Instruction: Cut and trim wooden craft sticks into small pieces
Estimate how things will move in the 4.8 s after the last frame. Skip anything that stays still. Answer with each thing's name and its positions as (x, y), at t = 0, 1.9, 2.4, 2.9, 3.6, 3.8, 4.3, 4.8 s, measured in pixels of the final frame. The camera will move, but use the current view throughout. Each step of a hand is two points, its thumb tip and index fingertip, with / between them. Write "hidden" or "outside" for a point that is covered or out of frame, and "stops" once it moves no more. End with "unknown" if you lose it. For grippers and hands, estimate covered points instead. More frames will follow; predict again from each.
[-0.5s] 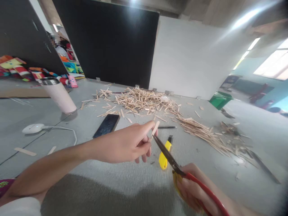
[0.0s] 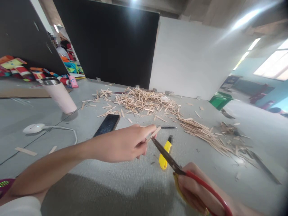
scissors with red and yellow handles: (180, 172) (169, 156) stops
notched wooden craft stick: (155, 132) (146, 128) stops
flat wooden craft stick: hidden hidden (144, 118) (141, 110) (143, 99) (148, 108) (168, 135) (165, 132)
left hand: (150, 146)/(153, 143) (146, 115)/(145, 112) (145, 118)/(144, 115) (144, 115)/(142, 115) (139, 105)/(143, 104) (147, 108)/(146, 115) (159, 128)/(164, 135) (158, 131)/(163, 135)

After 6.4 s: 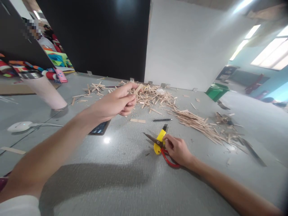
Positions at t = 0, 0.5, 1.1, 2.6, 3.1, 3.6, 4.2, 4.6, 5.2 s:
flat wooden craft stick: (137, 89) (130, 85) (138, 129) hidden hidden hidden hidden hidden hidden
left hand: (139, 96)/(141, 94) (134, 94)/(135, 90) (136, 126)/(137, 126) (124, 103)/(123, 99) (137, 105)/(138, 101) (152, 117)/(153, 112) (142, 104)/(141, 100) (141, 102)/(139, 98) (143, 99)/(142, 98)

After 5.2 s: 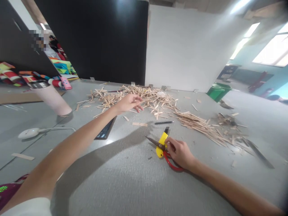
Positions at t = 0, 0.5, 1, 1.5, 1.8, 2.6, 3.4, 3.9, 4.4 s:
scissors with red and yellow handles: (165, 149) (165, 149) (165, 149) (165, 149) (167, 144) (184, 132) stops
yellow utility knife: (162, 141) (162, 141) (162, 141) (162, 141) (165, 138) (181, 128) (184, 128) stops
black pencil: (164, 122) (164, 122) (164, 122) (151, 111) (151, 111) (163, 124) (163, 124) (163, 125) (174, 117)
short wooden craft stick: (141, 101) (148, 105) (156, 116) (147, 104) (147, 102) (152, 117) (157, 145) (160, 148) (157, 147)
left hand: (144, 102)/(143, 102) (149, 110)/(150, 108) (163, 119)/(162, 119) (151, 113)/(149, 111) (150, 111)/(148, 108) (150, 128)/(149, 125) (152, 147)/(149, 155) (156, 147)/(152, 153) unknown
right hand: (168, 144)/(165, 146) (168, 144)/(165, 145) (169, 144)/(165, 146) (168, 144)/(165, 146) (169, 141)/(167, 142) (177, 138)/(170, 131) (168, 130)/(169, 125) (170, 130)/(171, 133) (176, 123)/(178, 124)

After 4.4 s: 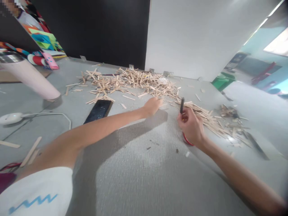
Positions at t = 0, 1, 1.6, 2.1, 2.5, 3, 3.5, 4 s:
black pencil: (182, 107) (173, 133) (173, 135) (168, 138) stops
short wooden craft stick: (157, 137) (151, 135) (152, 145) stops
right hand: (179, 114)/(180, 114) (161, 132)/(163, 135) (157, 139)/(165, 143) (153, 142)/(163, 149) (153, 141)/(163, 148) (152, 140)/(162, 147) (153, 140)/(162, 147) (154, 139)/(164, 147)

